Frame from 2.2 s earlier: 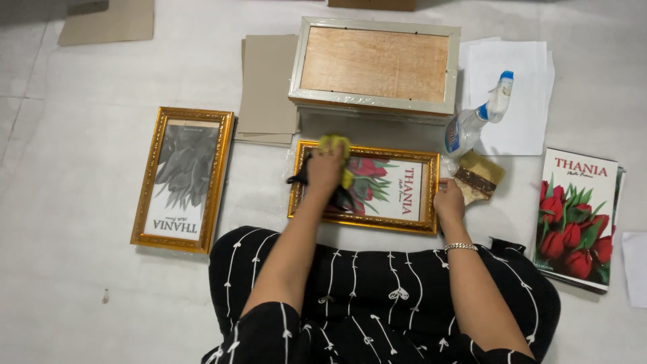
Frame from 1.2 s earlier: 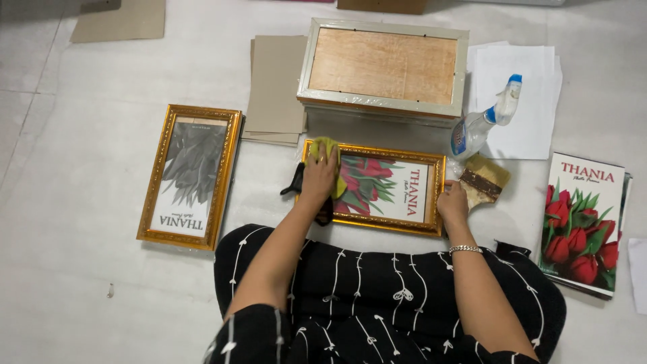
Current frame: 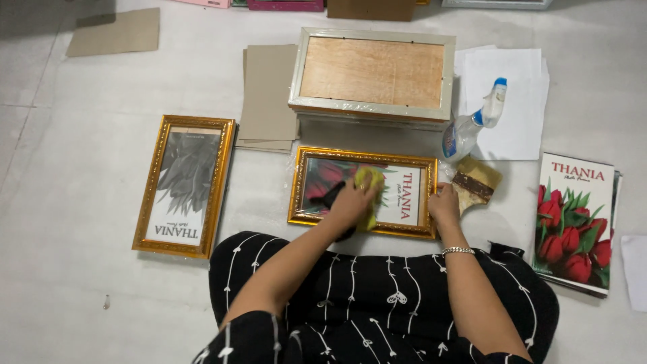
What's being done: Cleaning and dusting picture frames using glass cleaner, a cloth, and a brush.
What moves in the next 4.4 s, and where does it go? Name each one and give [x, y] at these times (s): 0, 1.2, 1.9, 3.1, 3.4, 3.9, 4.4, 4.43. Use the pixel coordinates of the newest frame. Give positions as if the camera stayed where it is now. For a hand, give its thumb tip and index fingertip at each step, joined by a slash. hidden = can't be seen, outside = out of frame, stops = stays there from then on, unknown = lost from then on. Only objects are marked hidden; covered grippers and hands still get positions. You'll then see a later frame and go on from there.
yellow and black cleaning cloth: [360, 196] [389, 191] [403, 213] [390, 185] [373, 217] [352, 196] [335, 177] [335, 177]
left hand: [372, 201]/[379, 182] [402, 197]/[412, 178] [410, 222]/[423, 199] [401, 191]/[409, 176] [378, 222]/[390, 209] [366, 199]/[372, 180] [346, 172]/[346, 150] [344, 171]/[344, 149]
right hand: [434, 198]/[435, 189] [433, 199]/[437, 189] [446, 182]/[436, 189] [448, 181]/[441, 188] [443, 182]/[440, 190] stops

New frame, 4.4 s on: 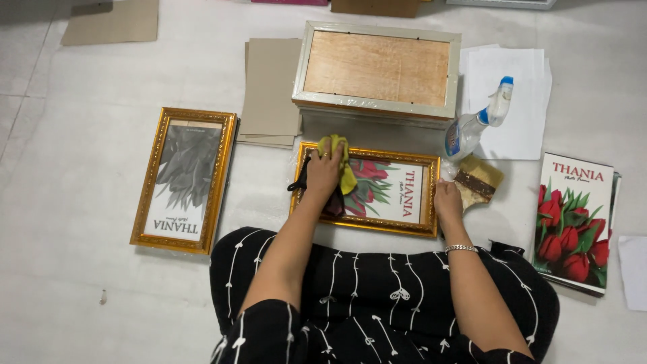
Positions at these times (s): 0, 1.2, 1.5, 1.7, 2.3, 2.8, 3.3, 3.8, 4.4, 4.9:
yellow and black cleaning cloth: [333, 172] [307, 197] [312, 196] [324, 170] [363, 192] [390, 210] [405, 184] [417, 189] [326, 170] [387, 182]
left hand: [342, 167]/[342, 144] [315, 193]/[319, 180] [324, 193]/[327, 179] [335, 162]/[335, 144] [374, 194]/[380, 181] [407, 218]/[415, 208] [421, 189]/[423, 170] [423, 190]/[436, 181] [330, 161]/[329, 141] [393, 181]/[396, 169]
right hand: [439, 179]/[438, 187] [437, 181]/[437, 186] [435, 183]/[435, 189] [436, 181]/[436, 188] [435, 182]/[436, 189] [436, 181]/[438, 189] [451, 178]/[442, 187] [452, 176]/[443, 185] [443, 179]/[439, 186] [443, 179]/[439, 187]

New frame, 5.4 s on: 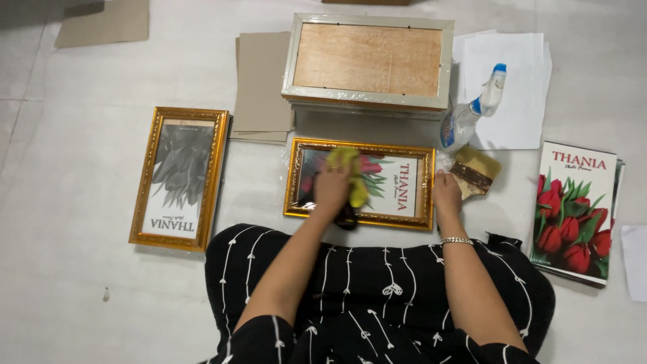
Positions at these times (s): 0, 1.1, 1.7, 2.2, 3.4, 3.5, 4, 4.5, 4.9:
yellow and black cleaning cloth: [345, 180] [332, 202] [257, 190] [255, 184] stops
gold frame with red tulip picture: [360, 184] [364, 184] [367, 180] [369, 178] [378, 172] [380, 171] [364, 159] [365, 71] [379, 53]
left hand: [347, 180]/[352, 160] [339, 214]/[346, 193] [267, 188]/[266, 170] [314, 189]/[304, 172] [301, 167]/[304, 164] [300, 167]/[305, 165] [289, 173]/[289, 159] [281, 85]/[283, 76] [302, 65]/[304, 60]
right hand: [439, 171]/[436, 180] [438, 172]/[439, 179] [433, 177]/[443, 176] [442, 185]/[447, 181] [464, 174]/[460, 174] [466, 173]/[463, 174] [456, 170]/[458, 173] [448, 87]/[463, 84] [449, 62]/[462, 64]

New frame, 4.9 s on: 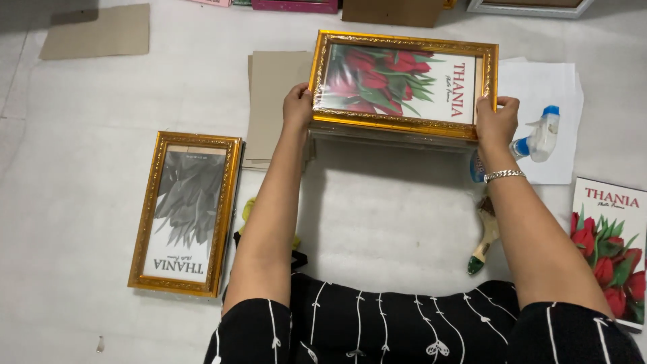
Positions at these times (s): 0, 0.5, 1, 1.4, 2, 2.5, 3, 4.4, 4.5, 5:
gold frame with grey tulip picture: [186, 212] [186, 212] [186, 212] [198, 194] [203, 192] [202, 196] [306, 195] [389, 213] [389, 215] [384, 221]
left hand: [309, 90]/[312, 84] [310, 98]/[300, 94] [237, 227]/[228, 214] [208, 259]/[186, 273] [212, 260]/[194, 274] [186, 277]/[176, 288] [224, 237]/[204, 235] [310, 213]/[303, 209] [311, 215]/[299, 211] [312, 225]/[296, 208]
right hand: [479, 99]/[493, 101] [465, 111]/[493, 101] [338, 242]/[332, 239] [272, 194]/[268, 190] [246, 132]/[251, 115] [237, 127]/[256, 130] [396, 186]/[403, 190] [458, 236]/[466, 242] [460, 241]/[471, 244] [461, 253]/[495, 245]

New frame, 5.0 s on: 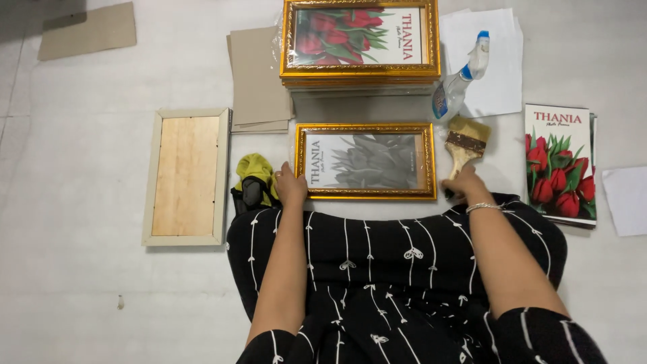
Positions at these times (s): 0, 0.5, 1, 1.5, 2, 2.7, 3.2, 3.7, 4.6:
wide wooden paintbrush: [464, 148] [470, 142] [461, 149] [435, 177] [433, 180] [321, 172] [379, 178] [380, 179] [318, 157]
left hand: [302, 176]/[285, 165] [304, 180]/[296, 162] [302, 181]/[288, 163] [304, 182]/[296, 163] [303, 180]/[293, 164] [259, 168]/[252, 170] [255, 166]/[252, 166] [258, 158]/[264, 155] [258, 157]/[265, 154]
right hand: [437, 182]/[467, 173] [475, 148]/[479, 148] [453, 147]/[456, 139] [426, 168]/[440, 172] [424, 174]/[436, 174] [323, 182]/[322, 171] [375, 183]/[377, 172] [382, 186]/[389, 175] [316, 143]/[316, 138]

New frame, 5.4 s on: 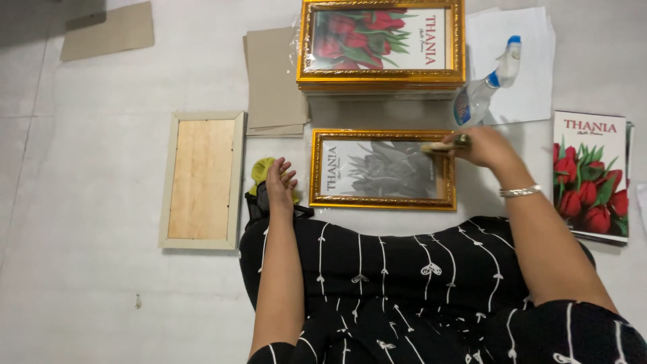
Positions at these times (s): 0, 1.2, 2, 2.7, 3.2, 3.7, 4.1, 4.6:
wide wooden paintbrush: [443, 148] [482, 141] [424, 190] [432, 146] [389, 167] [364, 179] [346, 162] [345, 141]
right hand: [450, 155]/[448, 141] [473, 138]/[482, 131] [424, 190]/[425, 177] [426, 143]/[437, 142] [387, 162]/[392, 157] [362, 177]/[363, 168] [339, 161]/[344, 154] [333, 141]/[342, 131]

